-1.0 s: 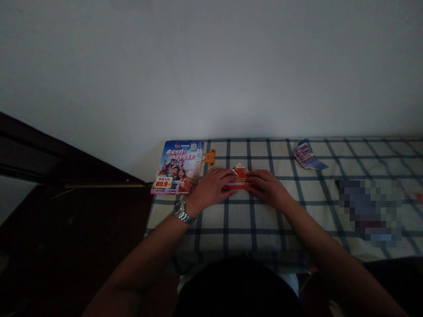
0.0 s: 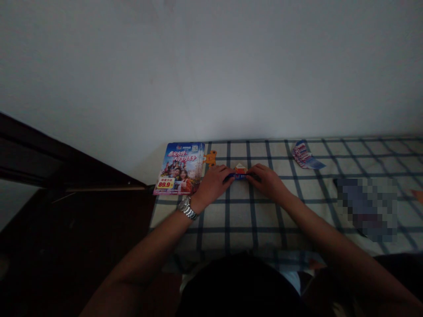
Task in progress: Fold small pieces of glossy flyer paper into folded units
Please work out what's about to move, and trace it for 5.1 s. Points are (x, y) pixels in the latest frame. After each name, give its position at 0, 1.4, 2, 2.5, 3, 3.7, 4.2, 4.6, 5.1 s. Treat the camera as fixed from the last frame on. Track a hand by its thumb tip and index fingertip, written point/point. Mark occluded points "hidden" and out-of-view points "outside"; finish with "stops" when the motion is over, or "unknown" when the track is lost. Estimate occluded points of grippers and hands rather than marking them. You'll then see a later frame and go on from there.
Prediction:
folded glossy flyer paper: (240, 173) (243, 176) (247, 181) stops
left hand: (234, 179)/(236, 173) (245, 191)/(246, 177) (246, 197)/(248, 187) (245, 196)/(249, 186) (243, 194)/(248, 186) (237, 192)/(247, 186) (237, 192)/(247, 186) (238, 192)/(249, 184) (241, 192)/(249, 182)
right hand: (247, 177)/(246, 176) (252, 179)/(247, 171) (252, 183)/(246, 176) (252, 183)/(246, 176) (252, 183)/(246, 176) (249, 187)/(246, 177) (249, 187)/(246, 177) (249, 187)/(246, 178) (252, 183)/(246, 176)

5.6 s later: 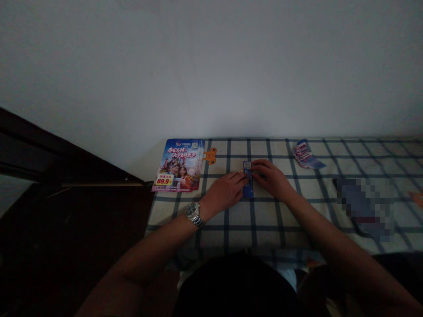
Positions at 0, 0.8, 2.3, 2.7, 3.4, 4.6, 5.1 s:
right hand: (253, 174)/(249, 171) (251, 163)/(250, 164) (252, 179)/(252, 177) (252, 192)/(249, 179) (255, 186)/(249, 178) (253, 160)/(252, 161) (253, 176)/(252, 175)

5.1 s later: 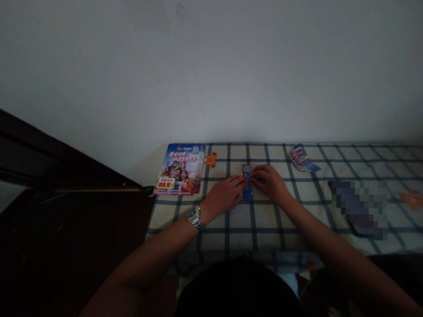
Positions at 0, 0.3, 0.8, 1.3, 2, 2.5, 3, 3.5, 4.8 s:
folded glossy flyer paper: (247, 182) (247, 183) (247, 183) (247, 183) (245, 178) (242, 178) (242, 178) (243, 178) (245, 172)
left hand: (241, 194)/(249, 184) (241, 193)/(249, 183) (241, 194)/(249, 183) (242, 194)/(249, 183) (242, 191)/(248, 183) (242, 189)/(246, 181) (241, 187)/(243, 179) (241, 186)/(242, 181) (235, 178)/(238, 176)
right hand: (253, 179)/(252, 178) (253, 184)/(252, 182) (254, 200)/(251, 188) (254, 200)/(251, 187) (257, 193)/(252, 185) (253, 185)/(246, 178) (252, 185)/(246, 178) (252, 185)/(246, 178) (248, 188)/(241, 181)

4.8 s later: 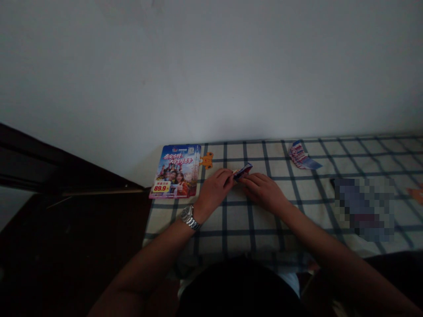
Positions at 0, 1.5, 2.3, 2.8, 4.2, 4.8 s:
right hand: (245, 189)/(238, 181) (247, 179)/(244, 178) (244, 180)/(242, 179) (245, 180)/(242, 178) (249, 177)/(243, 170) (249, 176)/(244, 173)

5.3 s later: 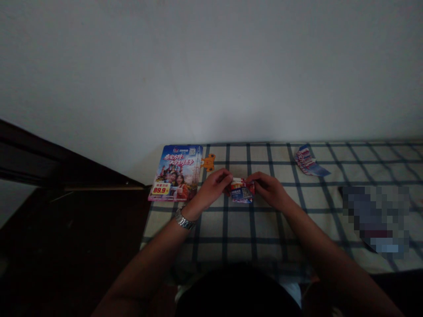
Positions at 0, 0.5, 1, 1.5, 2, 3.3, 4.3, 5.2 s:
folded glossy flyer paper: (241, 189) (242, 188) (242, 186) (244, 187) (247, 187) (243, 177) (239, 183) (238, 183)
right hand: (252, 183)/(246, 183) (252, 180)/(247, 173) (252, 179)/(248, 175) (254, 179)/(249, 174) (255, 178)/(248, 172) (252, 179)/(253, 173) (243, 185)/(242, 177) (242, 186)/(236, 178)

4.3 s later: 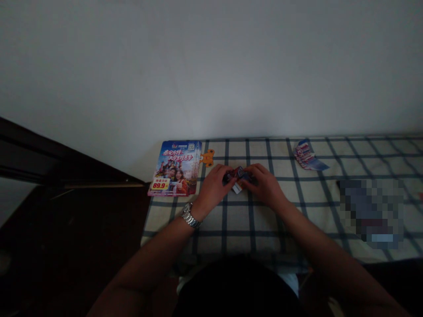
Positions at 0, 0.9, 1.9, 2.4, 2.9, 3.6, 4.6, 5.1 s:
left hand: (236, 179)/(235, 173) (234, 178)/(235, 174) (237, 180)/(236, 177) (238, 181)/(238, 177) (234, 178)/(234, 172) (242, 188)/(243, 176) (235, 178)/(233, 170) (238, 181)/(237, 170)
right hand: (242, 180)/(241, 172) (241, 181)/(235, 173) (246, 176)/(243, 169) (246, 176)/(244, 169) (248, 176)/(247, 168) (249, 174)/(249, 168) (247, 176)/(247, 167) (245, 177)/(244, 171)

